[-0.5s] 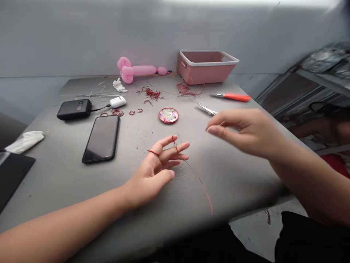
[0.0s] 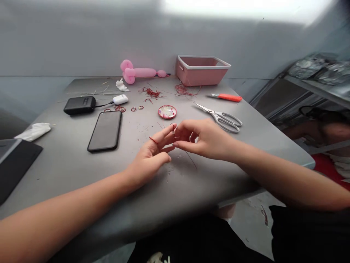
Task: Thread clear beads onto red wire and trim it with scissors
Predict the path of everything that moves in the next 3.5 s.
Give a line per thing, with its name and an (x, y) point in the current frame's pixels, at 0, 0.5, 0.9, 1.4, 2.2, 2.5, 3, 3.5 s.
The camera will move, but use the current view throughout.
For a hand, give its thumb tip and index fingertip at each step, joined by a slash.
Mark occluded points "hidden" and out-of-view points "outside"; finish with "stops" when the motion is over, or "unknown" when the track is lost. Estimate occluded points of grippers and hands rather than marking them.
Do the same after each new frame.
red wire with clear bead: (182, 145) (180, 128) (177, 133) (178, 133) (180, 138) (179, 140) (182, 140) (182, 137)
left hand: (172, 160)/(180, 124) (169, 143)/(173, 130) (172, 133)/(174, 134) (171, 135)/(175, 141) (179, 141)/(181, 148) (182, 143)/(177, 151) (184, 143)/(180, 142) (177, 138)/(176, 140)
right hand: (179, 143)/(179, 142) (187, 132)/(187, 134) (184, 130)/(181, 134) (184, 128)/(183, 132) (183, 134)/(183, 137) (179, 136)/(181, 136) (185, 136)/(183, 138) (186, 131)/(181, 133)

